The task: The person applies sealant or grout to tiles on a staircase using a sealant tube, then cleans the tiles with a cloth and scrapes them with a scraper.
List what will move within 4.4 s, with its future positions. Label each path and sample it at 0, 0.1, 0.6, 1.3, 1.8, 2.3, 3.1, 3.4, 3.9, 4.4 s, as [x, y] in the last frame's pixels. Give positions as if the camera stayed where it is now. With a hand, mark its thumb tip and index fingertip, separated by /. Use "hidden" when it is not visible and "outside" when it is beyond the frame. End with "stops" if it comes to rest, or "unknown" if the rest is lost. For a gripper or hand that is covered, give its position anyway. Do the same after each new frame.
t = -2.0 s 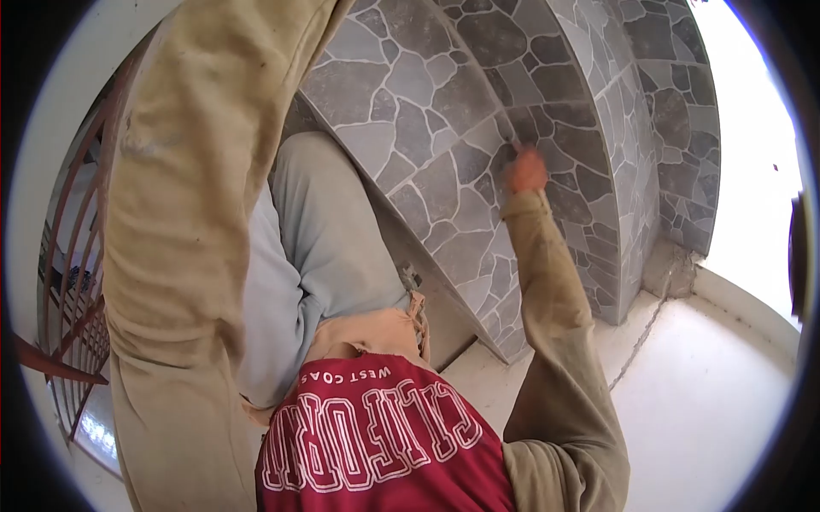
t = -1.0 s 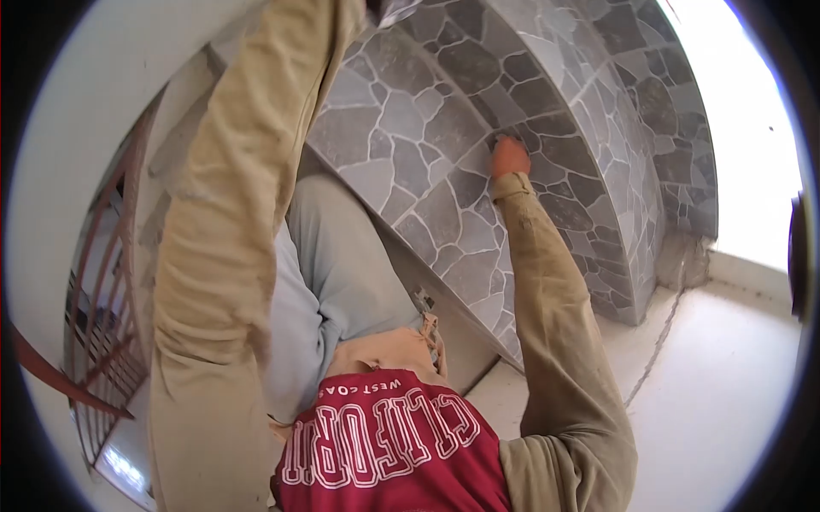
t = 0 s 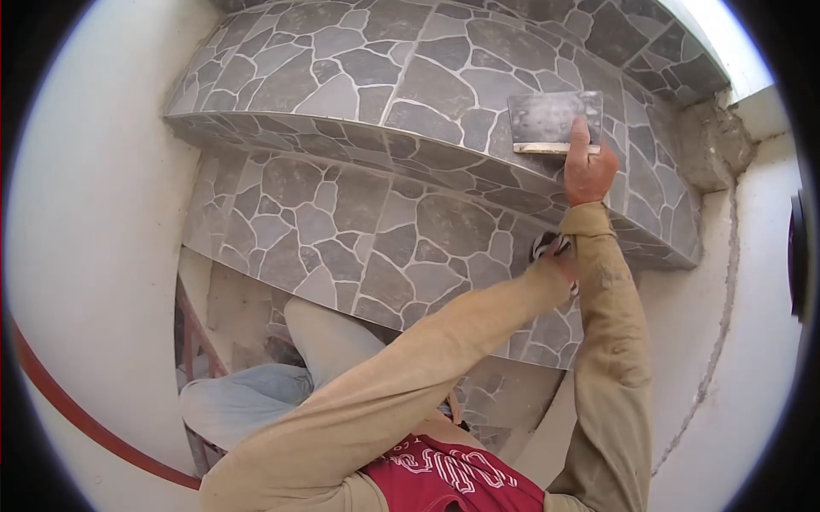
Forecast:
flat metal scraper: [555, 122] [554, 122] [551, 119] [546, 120] [548, 120] [543, 119] stops
grey and white striped cloth: [551, 250] [540, 239] [378, 191] [239, 190] [519, 232] [309, 193] [420, 248] [306, 171] [291, 172] [204, 288]
left hand: [573, 272]/[582, 261] [540, 257]/[556, 247] [372, 207]/[381, 193] [262, 200]/[262, 186] [504, 239]/[515, 228] [317, 216]/[317, 196] [414, 264]/[425, 255] [305, 181]/[310, 164] [290, 190]/[303, 173] [192, 277]/[188, 276]
right hand: [579, 119]/[579, 135] [576, 120]/[578, 137] [571, 119]/[576, 139] [566, 118]/[574, 135] [569, 120]/[570, 132] [560, 118]/[572, 130] [555, 118]/[574, 123] [552, 117]/[567, 119] [554, 118]/[571, 119] [556, 116]/[577, 128]

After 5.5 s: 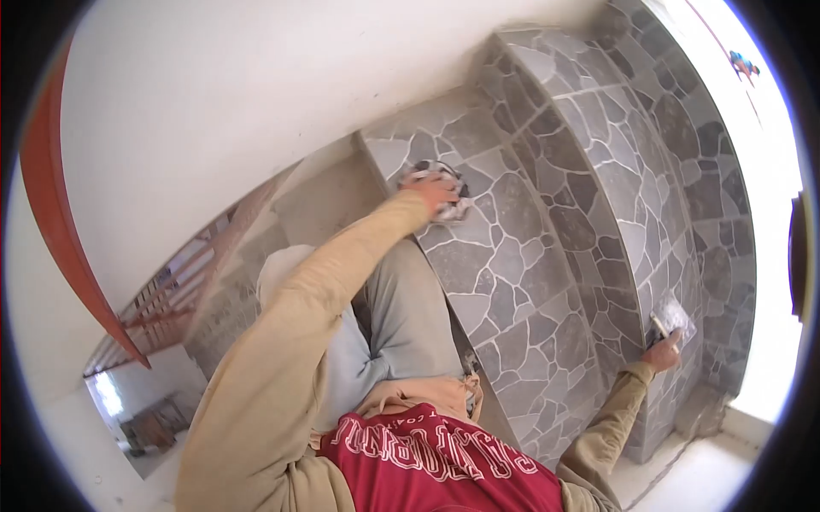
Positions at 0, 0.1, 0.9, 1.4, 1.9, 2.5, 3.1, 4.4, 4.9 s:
flat metal scraper: [671, 320] [673, 324] [482, 213] [384, 120] [387, 122] hidden hidden [378, 120] [366, 115]
grey and white striped cloth: [438, 191] [412, 171] [451, 67] [319, 17] [300, 11] [316, 4] [301, 9] [314, 33] [311, 26]
left hand: [437, 212]/[457, 201] [407, 188]/[427, 174] [435, 51]/[431, 31] [295, 5]/outside [282, 1]/outside [296, 6]/[297, 2] [284, 19]/[291, 11] [279, 1]/outside outside
right hand: [678, 328]/[661, 337] [679, 326]/[658, 336] [494, 207]/[497, 206] [397, 104]/[399, 113] [391, 109]/[392, 106] [393, 129]/[394, 119] [396, 142]/[401, 137] [371, 120]/[374, 121] [363, 112]/[362, 117]

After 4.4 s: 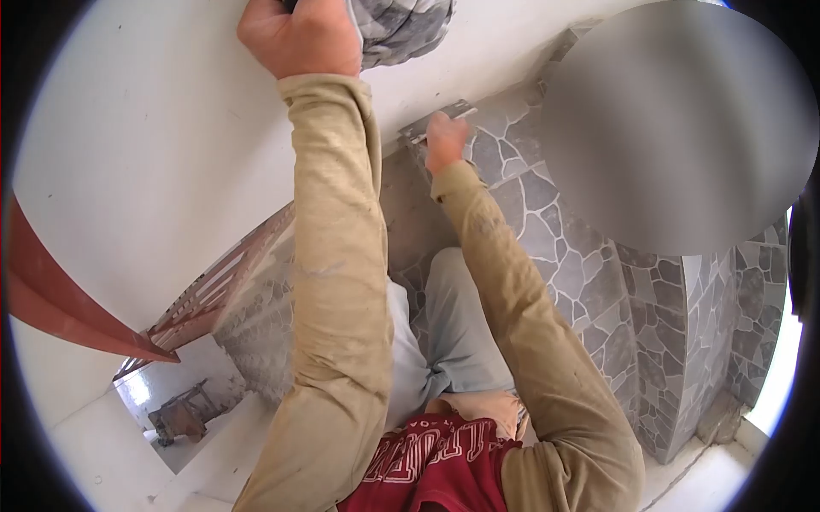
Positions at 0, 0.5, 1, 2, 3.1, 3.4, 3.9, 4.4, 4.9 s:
flat metal scraper: [436, 120] [426, 117] [438, 128] [434, 92] [496, 96] [504, 93] [503, 104] [513, 94] [516, 95]
grey and white striped cloth: [397, 26] [390, 14] [388, 4] outside outside outside [416, 162] [450, 159] [452, 158]
left hand: outside outside outside outside outside outside [420, 143]/[410, 132] [467, 187]/[447, 156] [462, 191]/[447, 158]
right hand: [428, 120]/[430, 121] [424, 114]/[420, 119] [441, 122]/[439, 131] [409, 114]/[434, 99] [492, 95]/[490, 101] [501, 87]/[497, 97] [507, 92]/[501, 91] [505, 90]/[500, 98] [505, 90]/[502, 98]

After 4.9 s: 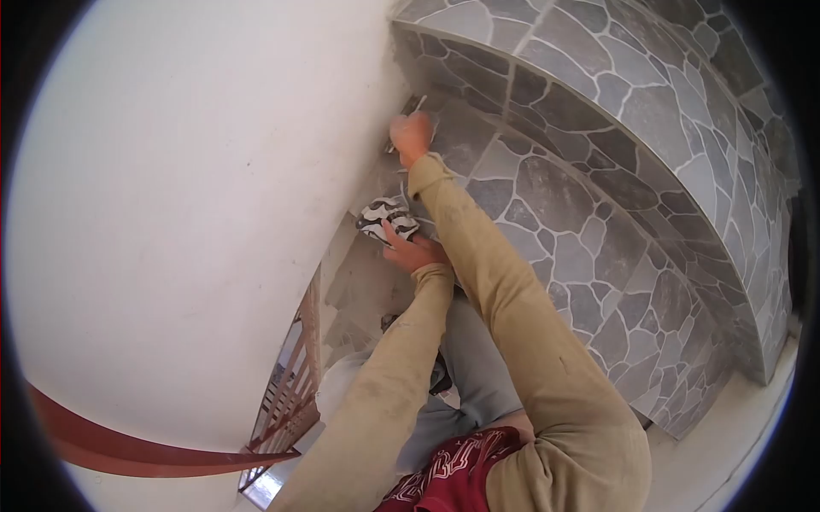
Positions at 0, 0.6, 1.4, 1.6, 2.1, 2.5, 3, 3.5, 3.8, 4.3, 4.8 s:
flat metal scraper: [406, 119] [395, 125] [403, 122] [398, 123] [405, 114] [411, 113] [386, 104] [371, 79] [383, 68] [364, 81] [380, 57]
right hand: [392, 123]/[397, 131] [395, 120]/[400, 131] [400, 119]/[401, 132] [398, 117]/[403, 128] [397, 111]/[399, 120] [399, 112]/[403, 119] [379, 126]/[382, 118] [370, 106]/[379, 78] [384, 97]/[392, 70] [368, 105]/[376, 68] [374, 95]/[384, 59]

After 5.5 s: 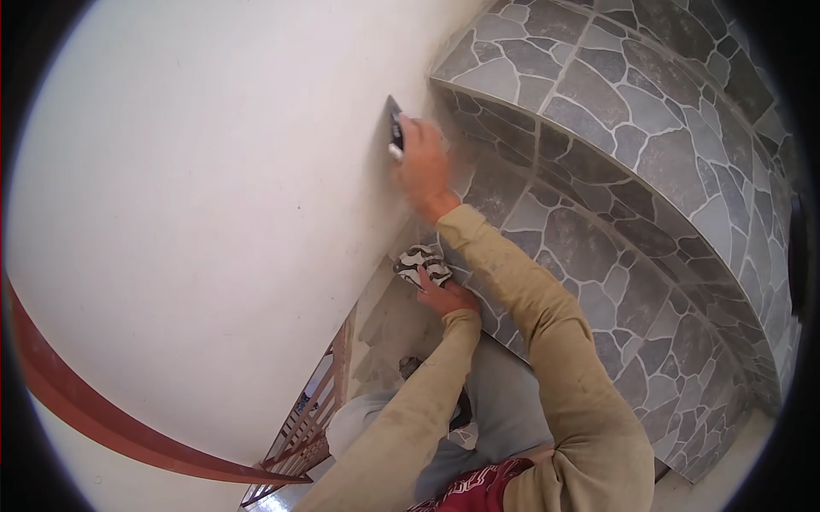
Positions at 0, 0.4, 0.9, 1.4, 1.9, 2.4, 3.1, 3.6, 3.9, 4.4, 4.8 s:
flat metal scraper: [395, 127] [389, 127] [437, 117] [416, 141] [432, 118] [427, 113] [423, 105] [425, 101] [450, 107] [499, 115] [519, 130]
grey and white striped cloth: [422, 266] [420, 266] [422, 266] [422, 266] [422, 266] [422, 265] [423, 266] [422, 267] [421, 267] [518, 377] hidden
left hand: [446, 285]/[417, 269] [447, 281]/[417, 267] [445, 281]/[417, 267] [445, 282]/[417, 268] [445, 285]/[418, 268] [446, 286]/[418, 268] [446, 285]/[417, 268] [446, 285]/[417, 268] [446, 285]/[418, 264] [491, 376]/[498, 366] [521, 400]/[535, 395]
right hand: [402, 153]/[405, 120] [404, 156]/[411, 122] [430, 145]/[440, 116] [424, 160]/[431, 130] [423, 148]/[435, 117] [425, 142]/[431, 112] [423, 133]/[428, 98] [421, 129]/[435, 94] [445, 124]/[453, 110] [487, 126]/[498, 128] [498, 134]/[506, 139]

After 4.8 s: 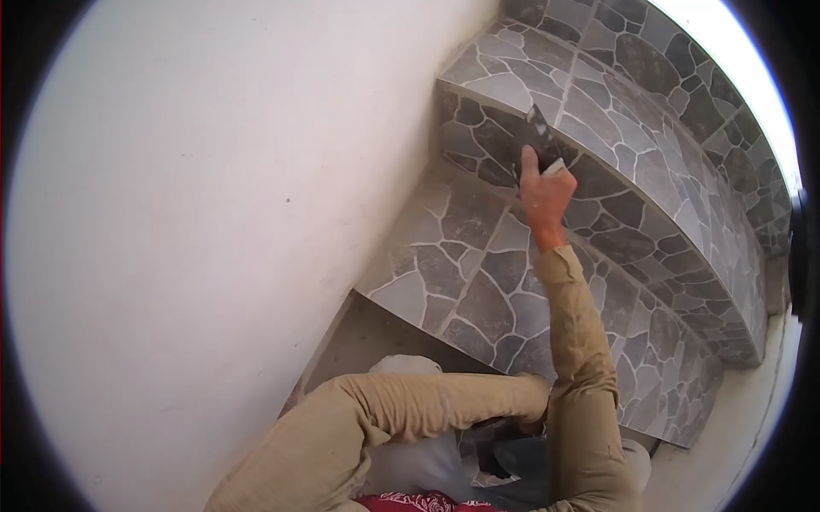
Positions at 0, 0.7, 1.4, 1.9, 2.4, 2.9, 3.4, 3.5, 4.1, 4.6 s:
flat metal scraper: [538, 141] [547, 137] [523, 124] [495, 115] [471, 114] [488, 111] [450, 96] [475, 108] [458, 141] [658, 230]
grey and white striped cloth: hidden hidden hidden hidden hidden hidden hidden hidden [545, 429] [549, 455]
left hand: [532, 422]/[542, 414] [504, 439]/[512, 433] [515, 430]/[523, 426] [510, 431]/[517, 428] [520, 427]/[525, 423] [518, 425]/[535, 418] [515, 423]/[527, 418] [513, 420]/[524, 414] [514, 431]/[519, 425] [530, 449]/[538, 438]
right hand: [517, 142]/[520, 149] [532, 145]/[534, 149] [511, 131]/[513, 138] [494, 123]/[501, 134] [475, 122]/[481, 129] [479, 124]/[483, 130] [460, 117]/[462, 122] [467, 119]/[468, 124] [476, 155]/[485, 156] [650, 227]/[647, 229]

